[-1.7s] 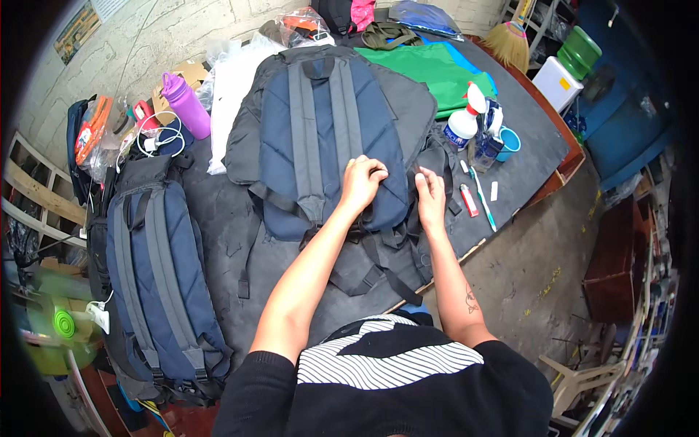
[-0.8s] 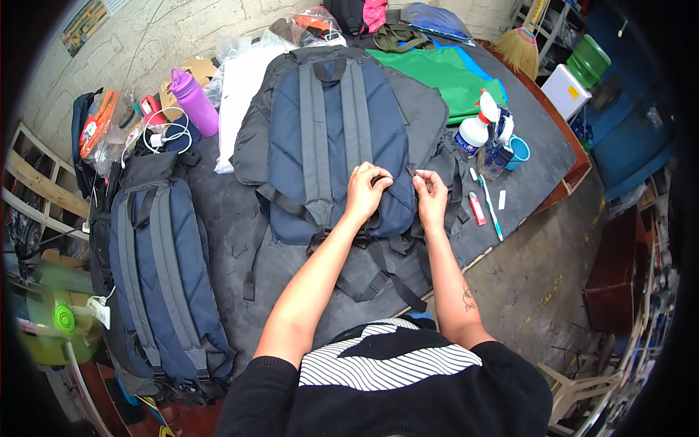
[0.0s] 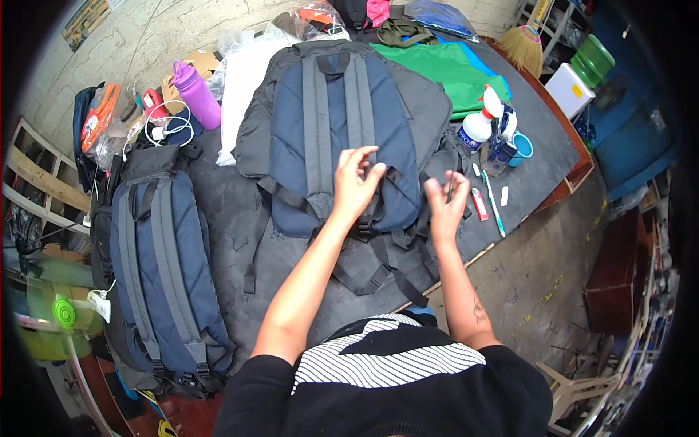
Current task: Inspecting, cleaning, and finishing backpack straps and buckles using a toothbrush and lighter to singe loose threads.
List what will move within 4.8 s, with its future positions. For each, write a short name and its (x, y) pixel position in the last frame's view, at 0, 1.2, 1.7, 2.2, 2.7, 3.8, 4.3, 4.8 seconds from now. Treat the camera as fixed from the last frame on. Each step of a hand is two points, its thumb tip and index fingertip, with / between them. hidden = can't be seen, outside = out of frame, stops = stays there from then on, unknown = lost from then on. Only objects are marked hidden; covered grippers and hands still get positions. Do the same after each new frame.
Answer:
navy backpack with grey shoulder straps: (342, 144) (347, 157) (341, 167) (352, 159) (351, 155) (353, 155) (352, 154) (347, 155)
green-handled thread snips: (450, 189) (507, 135) (458, 174) (380, 196) (414, 224) (451, 210) (466, 215) (390, 233)
left hand: (381, 170)/(374, 153) (173, 155)/(183, 153) (223, 160)/(225, 151) (277, 191)/(290, 179) (290, 196)/(293, 179) (377, 229)/(371, 199) (316, 216)/(317, 207) (339, 229)/(317, 200)
right hand: (429, 183)/(438, 177) (496, 133)/(498, 134) (460, 170)/(464, 159) (351, 210)/(360, 199) (400, 234)/(415, 215) (436, 209)/(434, 210) (455, 212)/(458, 211) (377, 234)/(383, 220)

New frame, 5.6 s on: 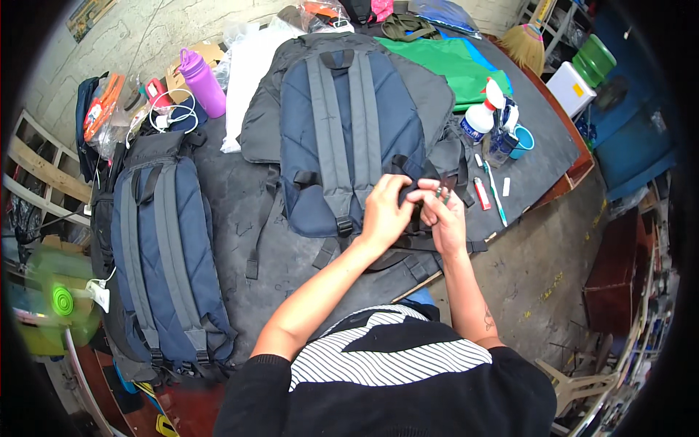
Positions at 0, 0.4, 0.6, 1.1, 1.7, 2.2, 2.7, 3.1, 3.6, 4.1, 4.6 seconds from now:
navy backpack with grey shoulder straps: (352, 142) (338, 135) (335, 136) (330, 136) (328, 137) (328, 137) (343, 149) (343, 148) (359, 177) (349, 176) (350, 177)
green-handled thread snips: (442, 191) (380, 165) (362, 162) (345, 163) (380, 149) (404, 141) (463, 154) (421, 133) (472, 156) (419, 202) (419, 198)
left hand: (411, 195)/(406, 180) (344, 164)/(344, 155) (332, 159)/(330, 152) (314, 160)/(316, 161) (309, 165)/(308, 165) (316, 170)/(315, 171) (427, 270)/(433, 244) (348, 196)/(329, 159) (376, 233)/(356, 200) (375, 89)/(375, 85) (302, 70)/(302, 73)
right hand: (430, 193)/(426, 181) (376, 171)/(383, 155) (357, 168)/(364, 149) (346, 168)/(351, 158) (375, 152)/(382, 144) (391, 135)/(393, 135) (469, 141)/(459, 158) (410, 137)/(423, 128) (463, 155)/(473, 164) (416, 197)/(424, 189) (410, 196)/(416, 191)

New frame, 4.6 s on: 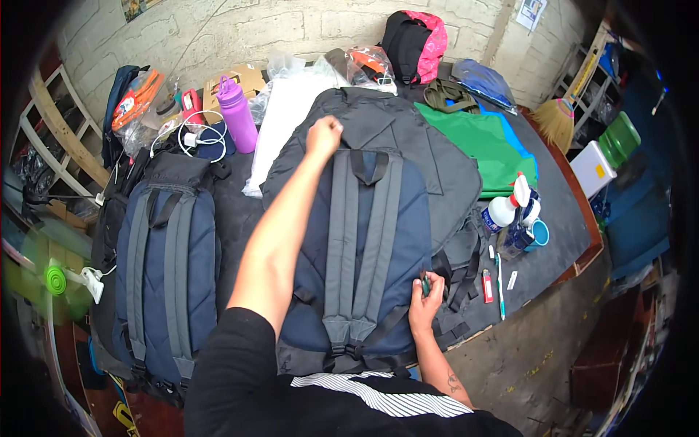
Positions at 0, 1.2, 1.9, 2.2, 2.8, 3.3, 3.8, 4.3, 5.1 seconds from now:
navy backpack with grey shoulder straps: (363, 251) (360, 267) (360, 269) (359, 271) (360, 271) (355, 261) (355, 261) (356, 264) (364, 243)
green-handled thread snips: (425, 284) (386, 178) (366, 182) (373, 184) (365, 176) (472, 251) (468, 293) (368, 336) (382, 315)
left hand: (338, 129)/(337, 133) (347, 154)/(343, 156) (345, 157)/(342, 159) (336, 154)/(337, 158) (344, 160)/(344, 161) (234, 215)/(237, 218) (285, 287)/(285, 287) (304, 311)/(295, 305) (307, 265)/(297, 276)
right hand: (417, 281)/(424, 277) (383, 178)/(394, 173) (371, 183)/(380, 180) (373, 183)/(384, 183) (367, 179)/(377, 176) (466, 248)/(479, 239) (455, 288)/(466, 281) (360, 346)/(367, 331) (366, 321)/(386, 308)

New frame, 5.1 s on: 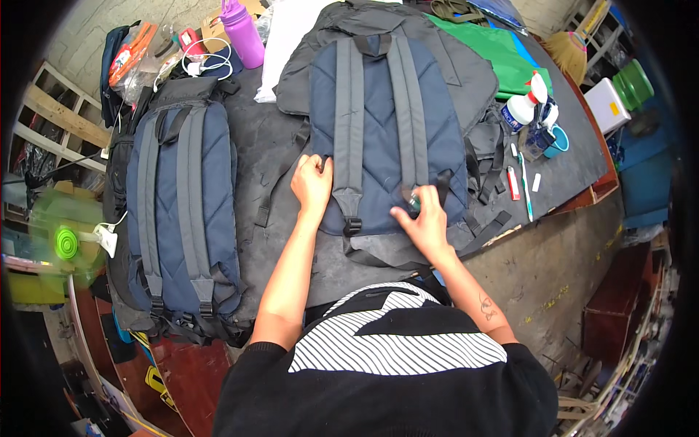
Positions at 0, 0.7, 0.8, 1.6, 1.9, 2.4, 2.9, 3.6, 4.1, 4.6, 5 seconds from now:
green-handled thread snips: (412, 201) (401, 204) (396, 201) (430, 171) (423, 172) (521, 181) (502, 192) stops
teal and white toothbrush: (525, 187) (525, 187) (525, 187) (525, 187) (525, 187) (525, 187) (525, 179) (559, 138) (564, 156) (576, 165) (404, 158)
left hand: (328, 160)/(318, 172) (364, 203)/(351, 165) (365, 200)/(353, 161) (367, 187)/(365, 160) (376, 193)/(376, 165) (333, 157)/(313, 112) (369, 232)/(383, 186) (356, 240)/(354, 201) (329, 128)/(317, 113) (351, 142)/(336, 115) (359, 149)/(357, 124)
right hand: (395, 213)/(415, 197) (392, 208)/(388, 184) (390, 206)/(378, 184) (406, 180)/(406, 175) (398, 185)/(397, 180) (514, 185)/(528, 177) (525, 198)/(533, 193) (571, 136)/(570, 138) (568, 173)/(572, 163) (567, 170)/(572, 168) (434, 174)/(428, 162)

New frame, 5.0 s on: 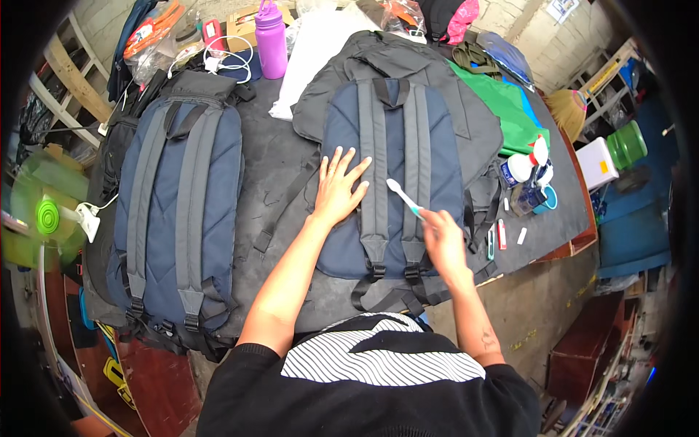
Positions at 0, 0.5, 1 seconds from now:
teal and white toothbrush: (410, 202) (407, 210) (412, 257)
right hand: (433, 221)/(430, 209) (425, 217)/(422, 208) (426, 273)/(420, 264)

